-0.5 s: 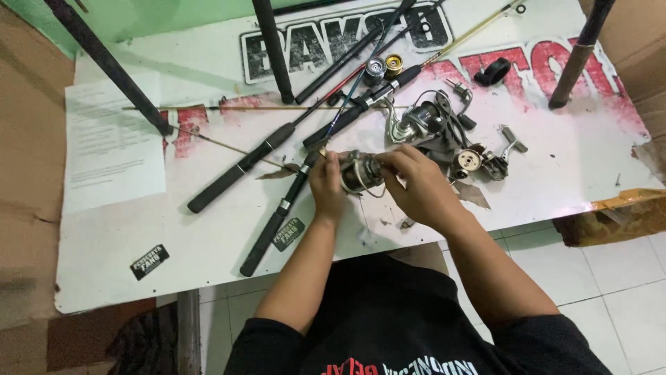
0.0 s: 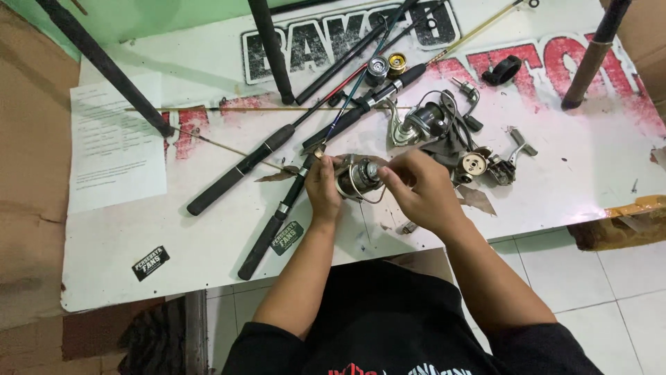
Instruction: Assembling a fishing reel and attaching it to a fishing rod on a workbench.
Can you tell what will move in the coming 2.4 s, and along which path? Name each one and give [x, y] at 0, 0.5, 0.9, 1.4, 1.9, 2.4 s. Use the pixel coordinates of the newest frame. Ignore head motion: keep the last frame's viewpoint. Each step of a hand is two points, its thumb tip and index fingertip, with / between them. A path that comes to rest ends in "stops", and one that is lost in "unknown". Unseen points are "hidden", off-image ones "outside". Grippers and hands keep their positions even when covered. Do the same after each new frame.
silver spinning fishing reel: [356, 176] [353, 175] [350, 173] [350, 171] [357, 162] [359, 159]
left hand: [325, 154]/[340, 163] [318, 155]/[334, 162] [317, 155]/[332, 160] [315, 153]/[332, 162] [371, 178]/[345, 151] [342, 147]/[352, 139]
right hand: [382, 173]/[387, 171] [382, 164]/[372, 168] [376, 169]/[382, 162] [379, 159]/[381, 153] [386, 155]/[392, 158] [383, 160]/[383, 151]

